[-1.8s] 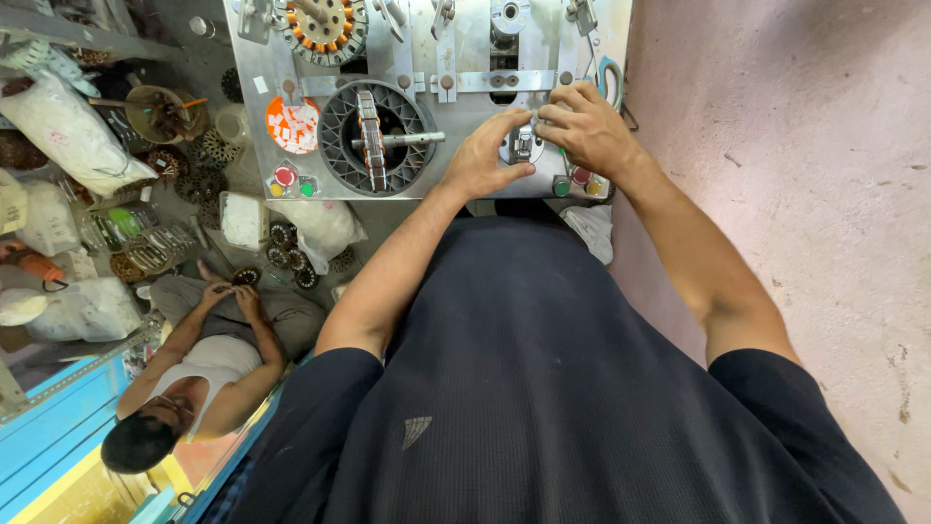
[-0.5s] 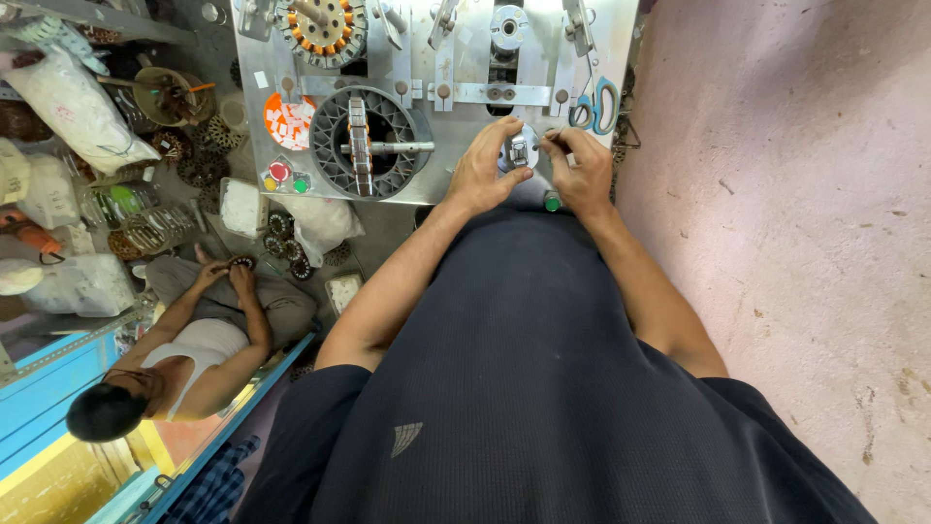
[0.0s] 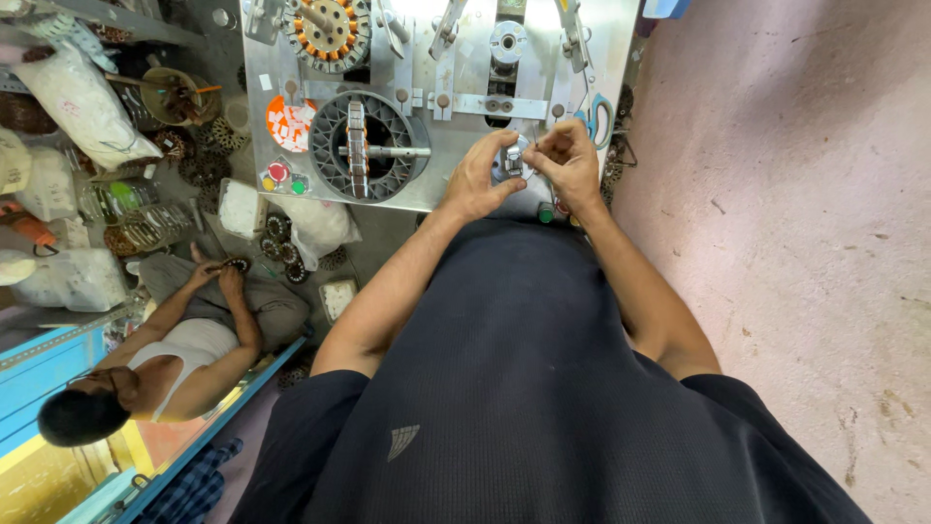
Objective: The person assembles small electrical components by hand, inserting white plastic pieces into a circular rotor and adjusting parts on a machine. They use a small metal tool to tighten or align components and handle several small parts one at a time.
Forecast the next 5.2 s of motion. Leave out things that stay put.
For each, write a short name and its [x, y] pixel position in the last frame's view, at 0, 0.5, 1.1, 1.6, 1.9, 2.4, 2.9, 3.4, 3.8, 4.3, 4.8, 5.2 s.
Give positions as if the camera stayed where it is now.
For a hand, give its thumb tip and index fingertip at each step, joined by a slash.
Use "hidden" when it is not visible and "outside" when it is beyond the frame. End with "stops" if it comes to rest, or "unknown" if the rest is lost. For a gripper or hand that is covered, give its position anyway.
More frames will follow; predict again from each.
round steel flanged hub: [512, 160] [512, 161] [507, 158] [501, 154] [502, 154] [510, 153] [519, 133] [508, 131] [506, 129] [505, 123] [506, 125] [505, 131]
small slotted steel block: [511, 160] [511, 161] [505, 159] [498, 155] [497, 154] [504, 155] [511, 134] [505, 132] [504, 129] [503, 125] [504, 126] [504, 133]
steel hex key: [541, 147] [543, 139] [545, 140] [527, 134] [538, 140] [567, 141] [568, 137] [536, 120] [526, 120] [532, 105] [534, 118] [533, 119]
left hand: [522, 185]/[512, 137] [523, 187]/[512, 139] [518, 183]/[506, 136] [511, 177]/[498, 129] [504, 178]/[503, 123] [511, 175]/[512, 134] [531, 144]/[518, 109] [517, 155]/[507, 103] stops
right hand: [526, 156]/[542, 141] [538, 145]/[536, 137] [534, 142]/[527, 135] [523, 138]/[520, 131] [533, 144]/[525, 139] [561, 138]/[562, 132] [570, 128]/[567, 127] [527, 121]/[527, 115] [528, 126]/[517, 103] [519, 111]/[528, 109] [522, 119]/[519, 116] [516, 124]/[528, 118]

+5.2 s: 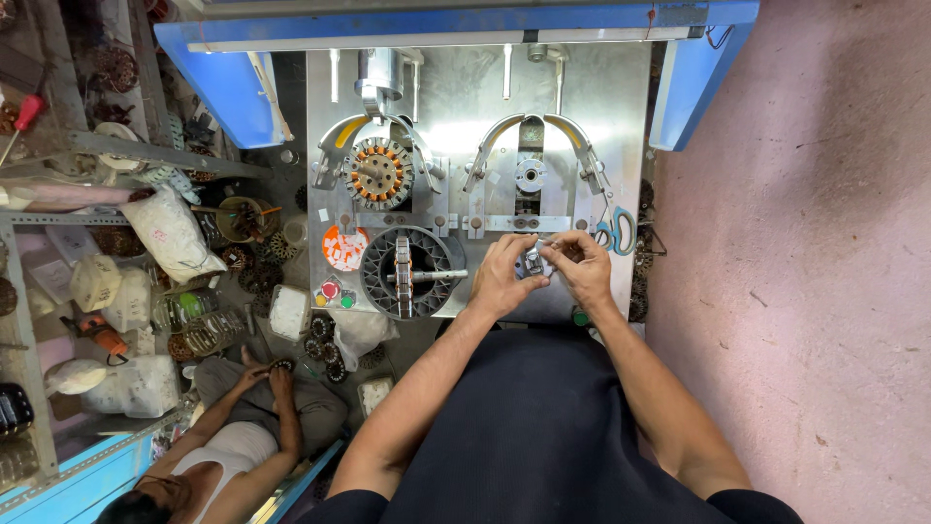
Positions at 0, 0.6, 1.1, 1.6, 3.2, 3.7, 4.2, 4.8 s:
left hand: [545, 284]/[535, 237] [548, 280]/[539, 234] [549, 290]/[536, 240] [514, 278]/[511, 255] [495, 245]/[492, 239] unknown
right hand: [543, 251]/[554, 246] [546, 250]/[560, 236] [568, 251]/[561, 247] [570, 247]/[567, 243] [634, 280]/[637, 275] [671, 289]/[677, 281] [674, 294]/[681, 285] [593, 282]/[601, 272]

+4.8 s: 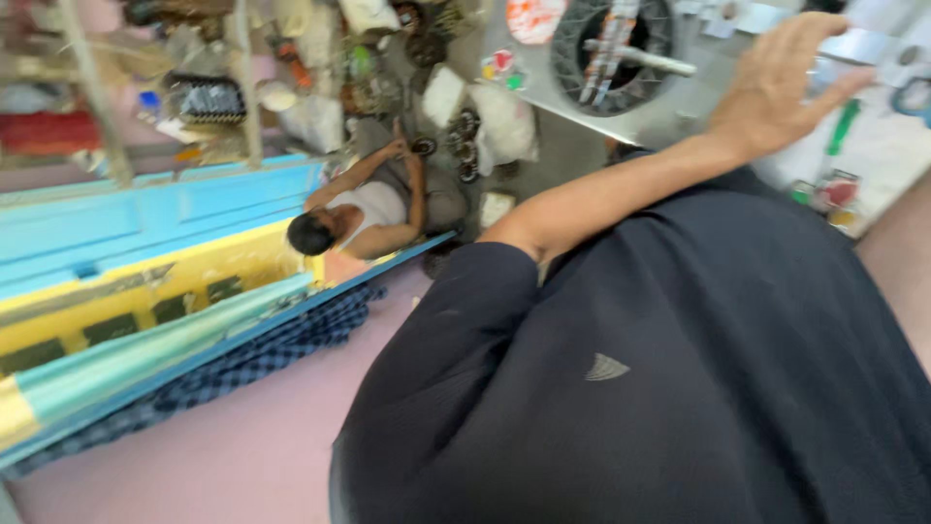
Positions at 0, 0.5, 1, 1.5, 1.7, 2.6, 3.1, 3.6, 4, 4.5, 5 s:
round steel flanged hub: [728, 108] [728, 108] [753, 168] [680, 165] [652, 112] outside outside [641, 6] [642, 44] [677, 127] [680, 131]
small slotted steel block: hidden hidden [778, 169] hidden hidden outside hidden hidden hidden hidden hidden
steel hex key: hidden hidden [826, 262] [818, 128] [657, 127] outside outside outside [576, 12] [602, 56] [706, 94]
left hand: [854, 76]/[831, 20] [745, 169]/[800, 88] [798, 204]/[829, 130] [665, 86]/[713, 133] [602, 16]/[635, 63] outside outside outside outside [676, 14]/[674, 64] [669, 29]/[660, 84]
right hand: [858, 124]/[887, 109] outside [865, 212]/[853, 200] [814, 150]/[831, 101] [683, 147]/[677, 109] [574, 26]/outside [553, 6]/outside [574, 11]/outside [573, 54]/outside [634, 51]/[607, 17] [691, 93]/[726, 99]

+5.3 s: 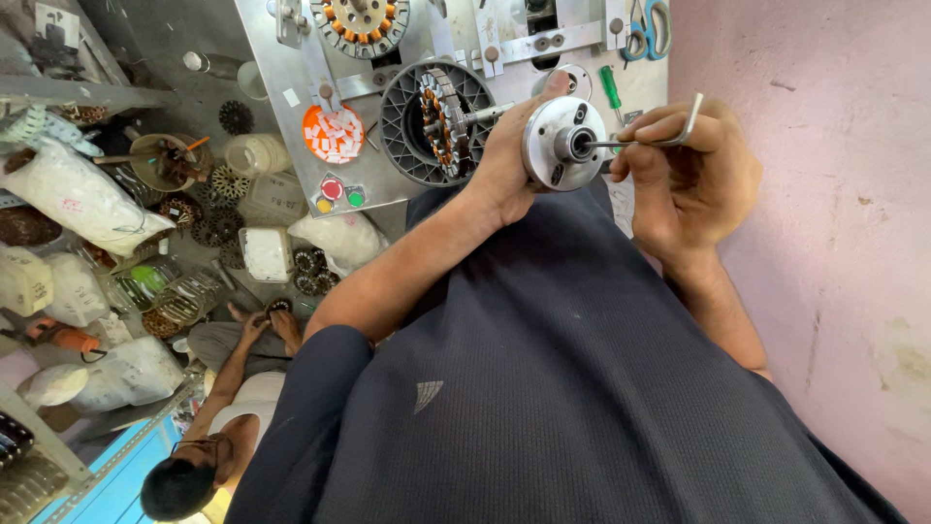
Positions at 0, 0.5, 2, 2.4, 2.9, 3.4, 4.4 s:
round steel flanged hub: [566, 144] [567, 147] [561, 156] [570, 151] [630, 129] [664, 146] [603, 248]
small slotted steel block: hidden hidden hidden hidden [592, 124] [618, 141] [558, 231]
steel hex key: [647, 141] [637, 167] [630, 110] hidden hidden hidden hidden
left hand: [552, 75]/[574, 116] [559, 81]/[576, 125] [567, 87]/[575, 124] [565, 88]/[572, 119] [586, 86]/[603, 97] [616, 105]/[623, 102] [568, 229]/[580, 195]
right hand: [637, 136]/[650, 128] [611, 161]/[642, 143] [639, 97]/[634, 93] [630, 82]/[629, 79] [645, 132]/[653, 110] [684, 155]/[690, 132] [610, 253]/[637, 217]

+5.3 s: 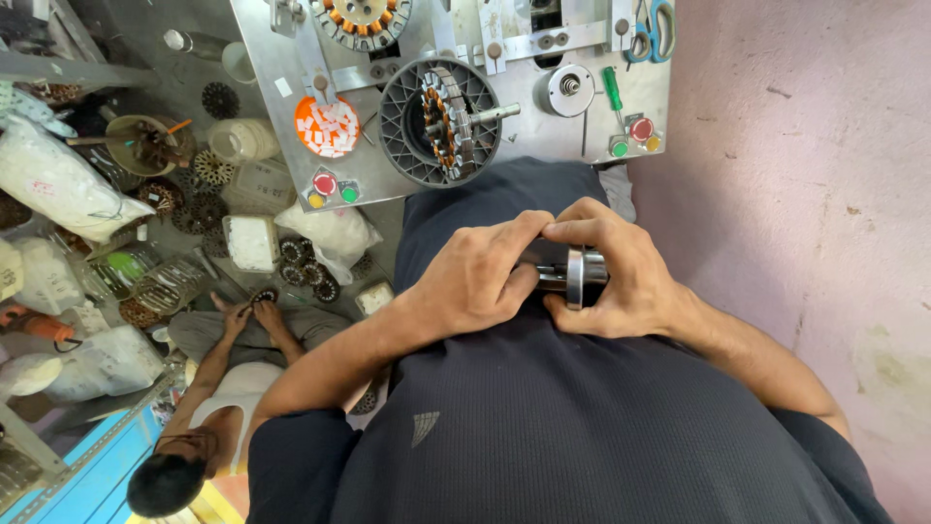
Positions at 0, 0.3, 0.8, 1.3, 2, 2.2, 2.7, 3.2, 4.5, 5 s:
round steel flanged hub: [577, 277] [694, 243] [530, 116] [514, 112] [523, 108] stops
small slotted steel block: [535, 271] [441, 278] [455, 232] [458, 197] [493, 192] [507, 201] [596, 195] [755, 215] [810, 182] [699, 192]
left hand: [527, 265]/[545, 220] [465, 275]/[482, 256] [440, 229]/[456, 189] [424, 189]/[441, 172] [454, 187]/[483, 171] [473, 208]/[491, 176] [579, 179]/[595, 147] [738, 222]/[717, 194] [821, 180]/[813, 139] [654, 152]/[702, 174]
right hand: [552, 297]/[554, 229] [645, 262]/[675, 193] [530, 143]/[527, 91] [511, 123]/[493, 76] [612, 124]/[621, 109] [605, 123]/[612, 113] [647, 91]/[653, 87] [661, 67]/[665, 68] [725, 89]/[727, 72] [812, 164]/[802, 155]

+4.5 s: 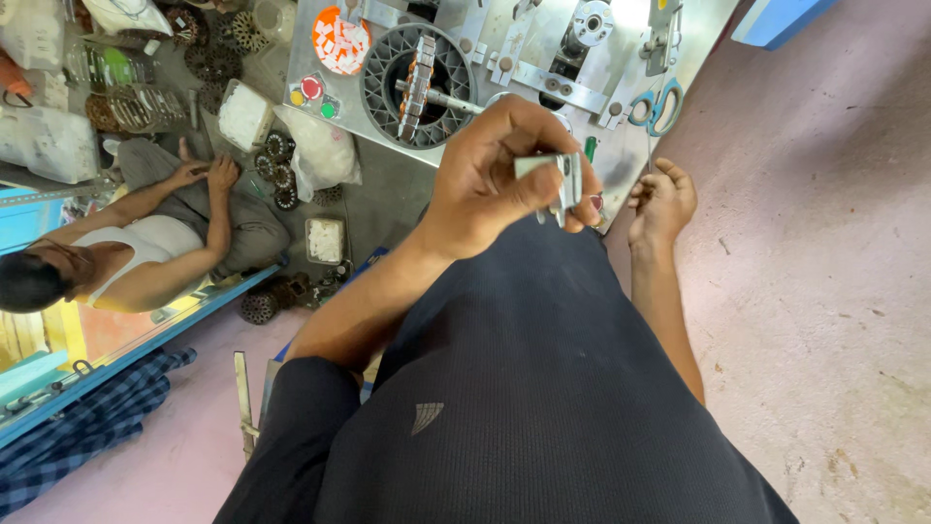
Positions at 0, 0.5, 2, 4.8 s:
small slotted steel block: [550, 182] [497, 168] [361, 19] outside
steel hex key: hidden [570, 194] [369, 63] hidden
left hand: [553, 182]/[571, 147] [473, 99]/[513, 157] outside/[388, 32] outside
right hand: [649, 174]/[658, 160] [613, 219]/[606, 203] [378, 94]/[376, 45] unknown

